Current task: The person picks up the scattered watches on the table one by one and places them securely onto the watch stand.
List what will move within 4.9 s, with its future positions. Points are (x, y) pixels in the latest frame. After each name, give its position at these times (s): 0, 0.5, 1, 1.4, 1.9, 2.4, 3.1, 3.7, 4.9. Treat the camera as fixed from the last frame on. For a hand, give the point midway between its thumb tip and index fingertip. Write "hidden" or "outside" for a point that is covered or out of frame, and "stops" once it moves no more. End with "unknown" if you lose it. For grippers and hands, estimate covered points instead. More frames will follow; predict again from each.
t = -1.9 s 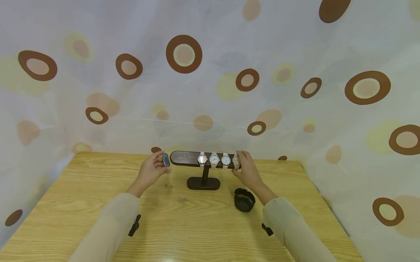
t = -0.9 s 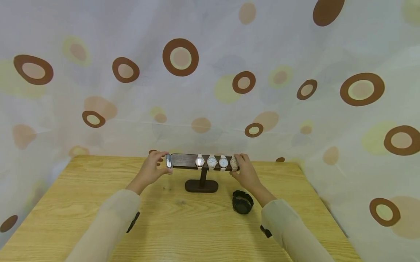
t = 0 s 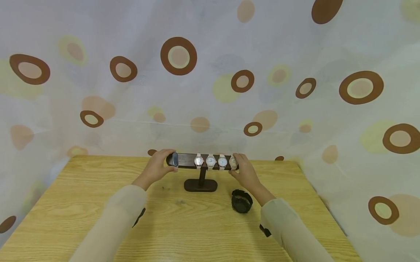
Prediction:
blue fitness band watch: (175, 160) (181, 161) (184, 160) (188, 161) stops
black round sports watch: (241, 202) (241, 202) (241, 202) (241, 202) (241, 202) (241, 202) (241, 202) (239, 202) (216, 202)
left hand: (183, 159) (189, 159) (192, 159) (196, 160) (198, 160) (195, 159) (176, 169) (187, 190) (216, 198)
right hand: (235, 162) (235, 161) (234, 161) (235, 161) (235, 161) (236, 161) (244, 189) (242, 197) (226, 192)

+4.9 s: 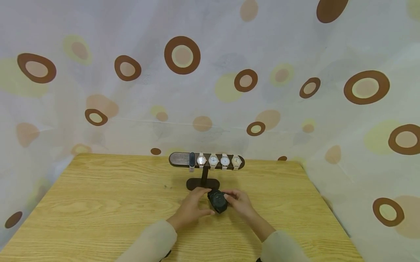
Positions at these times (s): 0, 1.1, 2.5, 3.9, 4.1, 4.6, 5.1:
black round sports watch: (218, 201) (206, 198) (182, 194) (165, 175) (165, 172) (161, 167) (167, 159)
left hand: (218, 197) (212, 196) (190, 192) (174, 174) (173, 171) (171, 166) (176, 158)
right hand: (228, 191) (217, 193) (242, 175) (237, 161) stops

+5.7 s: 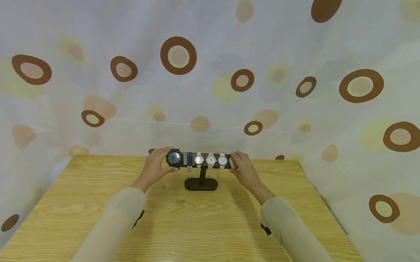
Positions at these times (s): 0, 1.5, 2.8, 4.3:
left hand: (182, 158) (183, 158) (168, 177) (165, 194)
right hand: (234, 162) (234, 161) (245, 179) (238, 194)

